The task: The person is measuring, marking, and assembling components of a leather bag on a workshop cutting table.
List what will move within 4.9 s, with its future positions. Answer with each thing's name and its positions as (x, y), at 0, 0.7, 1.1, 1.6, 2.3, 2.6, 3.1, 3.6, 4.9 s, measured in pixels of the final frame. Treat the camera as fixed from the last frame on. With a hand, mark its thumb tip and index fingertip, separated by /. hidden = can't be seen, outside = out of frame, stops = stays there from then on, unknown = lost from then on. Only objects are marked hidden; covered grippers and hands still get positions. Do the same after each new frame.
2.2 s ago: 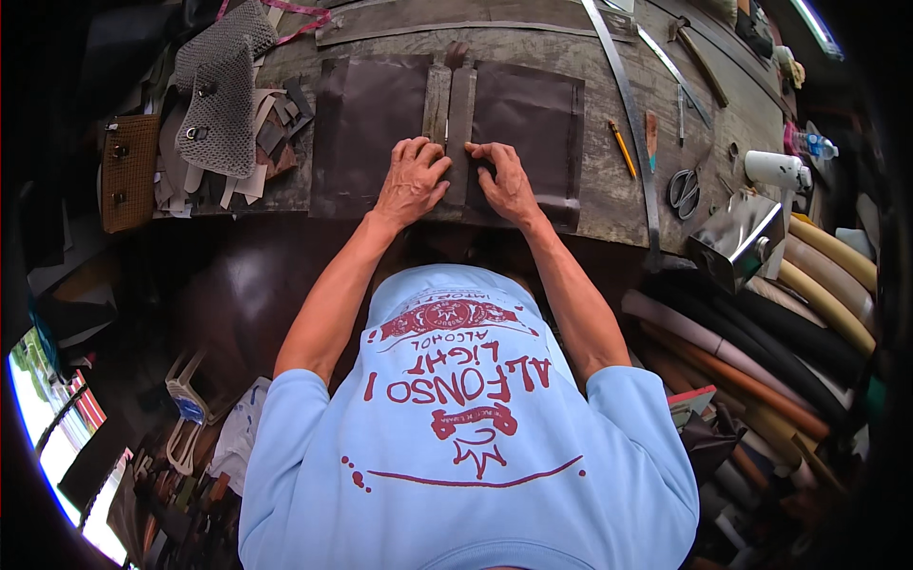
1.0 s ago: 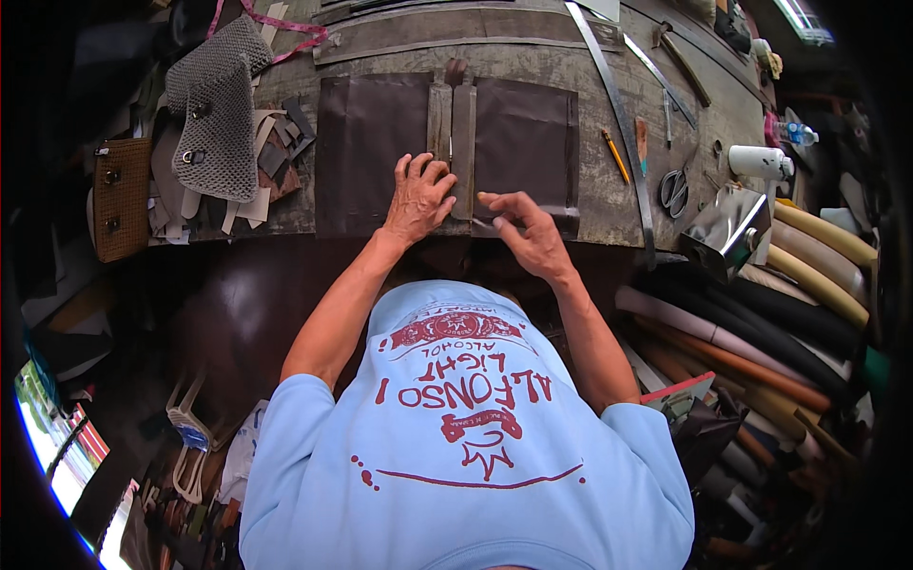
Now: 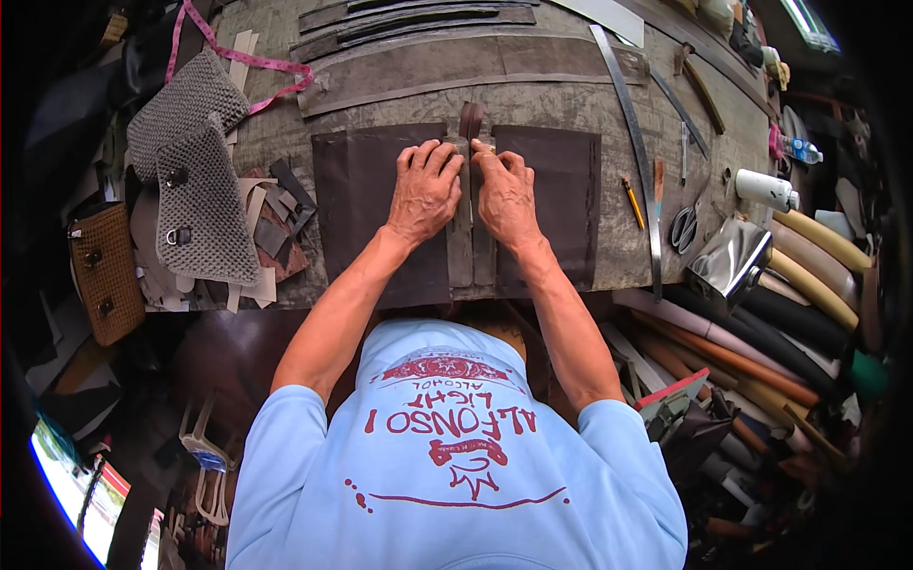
right hand: (488, 182)/(477, 155) (501, 184)/(487, 165) (496, 210)/(486, 196) (487, 185)/(484, 163) (502, 183)/(488, 160) (506, 192)/(495, 179) (513, 190)/(486, 154) (516, 196)/(496, 161) (668, 283)/(673, 285)

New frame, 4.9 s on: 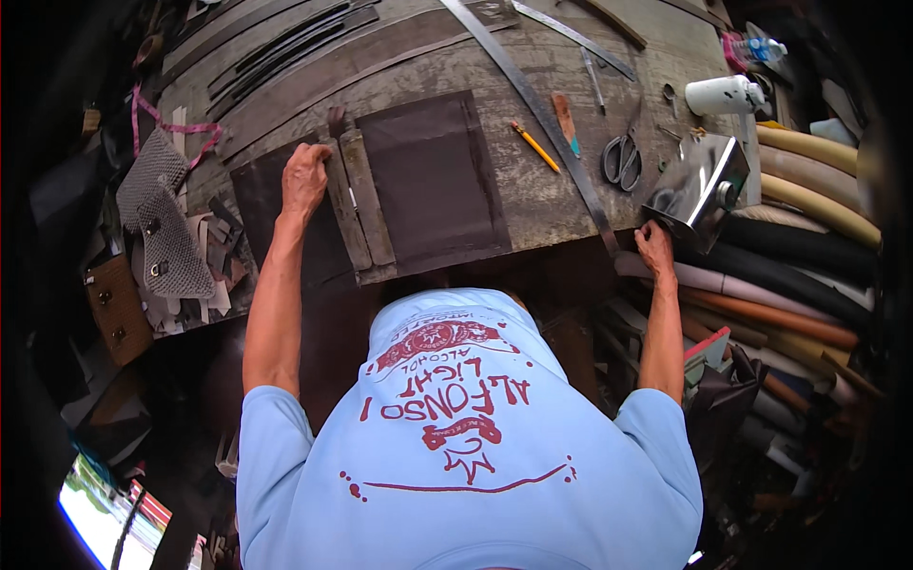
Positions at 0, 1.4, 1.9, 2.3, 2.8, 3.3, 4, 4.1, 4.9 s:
left hand: (321, 156)/(324, 150) (351, 222)/(330, 194) unknown
right hand: (638, 230)/(645, 232) (409, 220)/(377, 202) (396, 194)/(375, 188) (402, 214)/(386, 208) (406, 236)/(396, 231) (401, 253)/(393, 245) (399, 218)/(384, 207) (399, 226)/(385, 216) (623, 246)/(632, 238)

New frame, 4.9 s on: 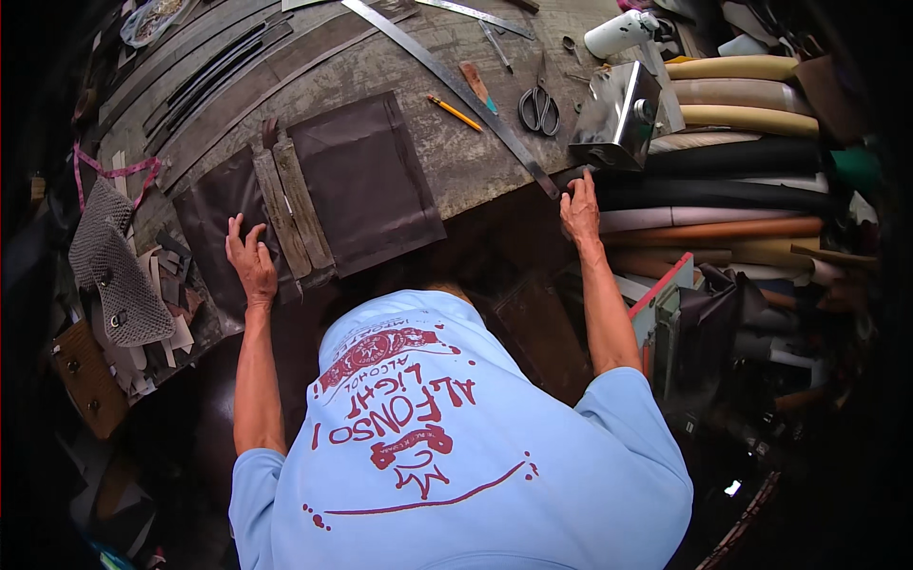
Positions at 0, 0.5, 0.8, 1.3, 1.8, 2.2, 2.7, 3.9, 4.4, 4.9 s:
left hand: (260, 242)/(256, 219) (271, 249)/(262, 226) (284, 251)/(267, 220) (296, 256)/(287, 233) (308, 266)/(291, 237) (310, 269)/(291, 236) (311, 269)/(291, 235) (308, 251)/(287, 220) (307, 251)/(287, 220) (294, 255)/(285, 222)
right hand: (566, 192)/(573, 183) (577, 172)/(584, 168) (577, 178)/(585, 175) (367, 262)/(347, 242) (357, 278)/(340, 273) (353, 273)/(339, 270) (366, 277)/(355, 275) (388, 238)/(369, 234) (374, 249)/(357, 246) (397, 212)/(378, 184)

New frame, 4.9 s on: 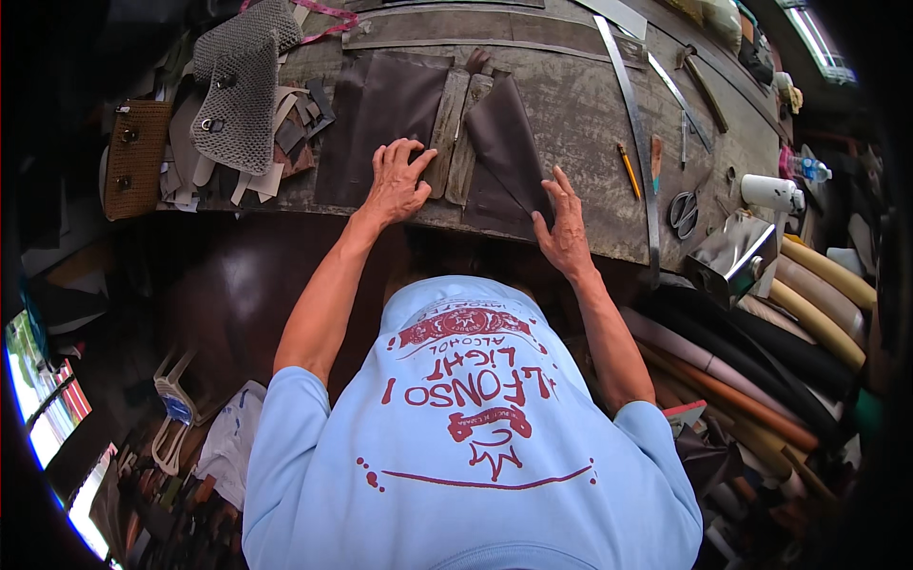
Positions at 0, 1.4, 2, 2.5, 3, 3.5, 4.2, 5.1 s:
dark brown bag panel with zipper strip: (458, 138) (456, 141) (453, 143) (485, 92) (499, 103) stops
left hand: (422, 185)/(434, 153) (417, 146)/(420, 133) (361, 92)/(344, 68) outside outside (540, 193)/(548, 171) (531, 196)/(540, 168) (549, 203)/(553, 174)
right hand: (538, 215)/(544, 182) (487, 137)/(453, 114) (478, 132)/(442, 113) (594, 192)/(574, 142) (564, 219)/(567, 180) (571, 217)/(575, 183) (666, 285)/(673, 285) (646, 256)/(653, 246)

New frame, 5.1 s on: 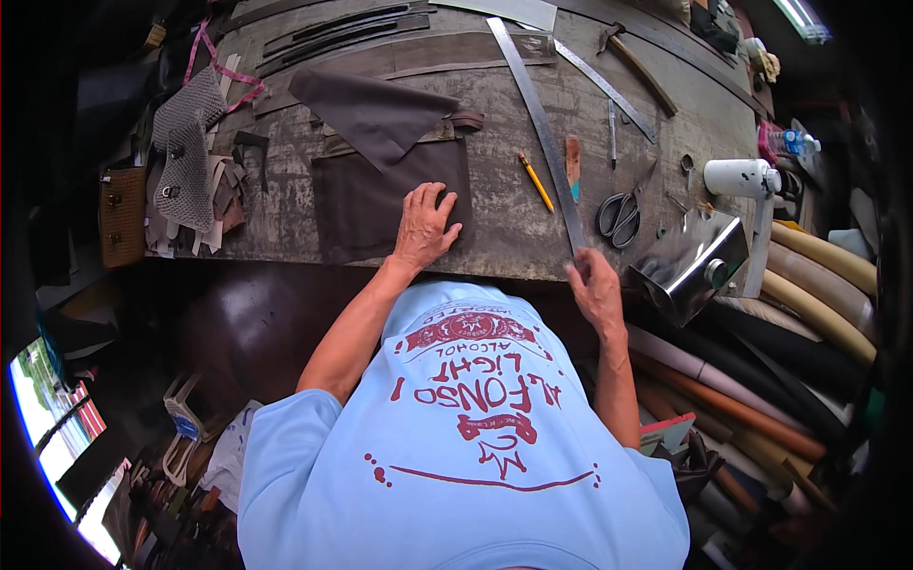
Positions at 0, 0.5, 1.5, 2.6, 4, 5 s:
left hand: (458, 227)/(456, 196) (461, 231)/(458, 199) (461, 227)/(458, 197) (453, 196)/(447, 150) (439, 206)/(436, 153) (456, 218)/(442, 152)
right hand: (573, 270)/(582, 259) (470, 167)/(463, 155) (478, 175)/(467, 159) (477, 177)/(469, 161) (610, 312)/(621, 303) (574, 282)/(583, 266)

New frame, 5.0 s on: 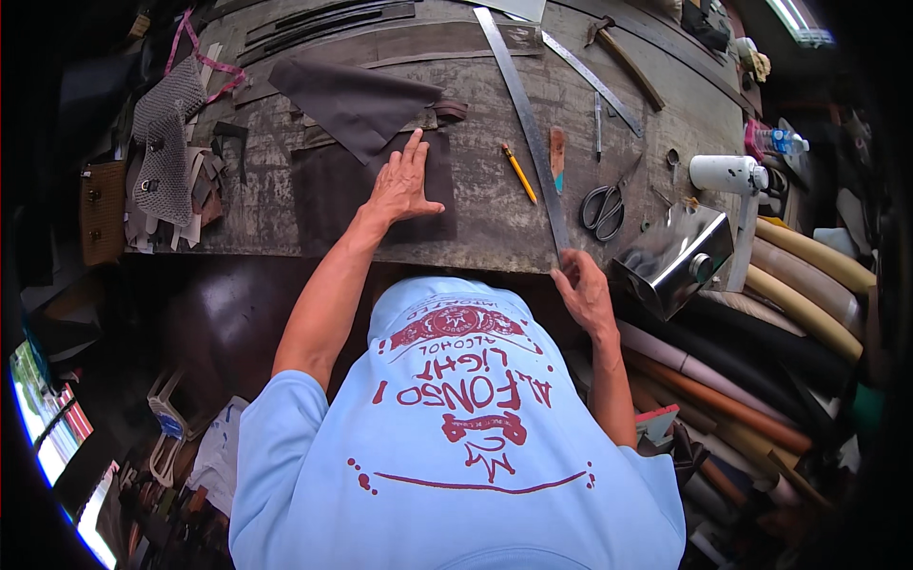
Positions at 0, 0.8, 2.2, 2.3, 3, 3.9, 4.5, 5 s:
left hand: (438, 210)/(425, 143) (439, 208)/(430, 149) (437, 215)/(428, 148) (436, 215)/(428, 148) (418, 215)/(415, 146) (426, 211)/(421, 141) (431, 217)/(428, 144) (432, 220)/(428, 145)
right hand: (558, 275)/(567, 260) (469, 150)/(457, 135) (474, 180)/(460, 168) (474, 181)/(459, 168) (576, 280)/(579, 271) (592, 298)/(607, 297) (466, 184)/(459, 168) (468, 212)/(453, 198)

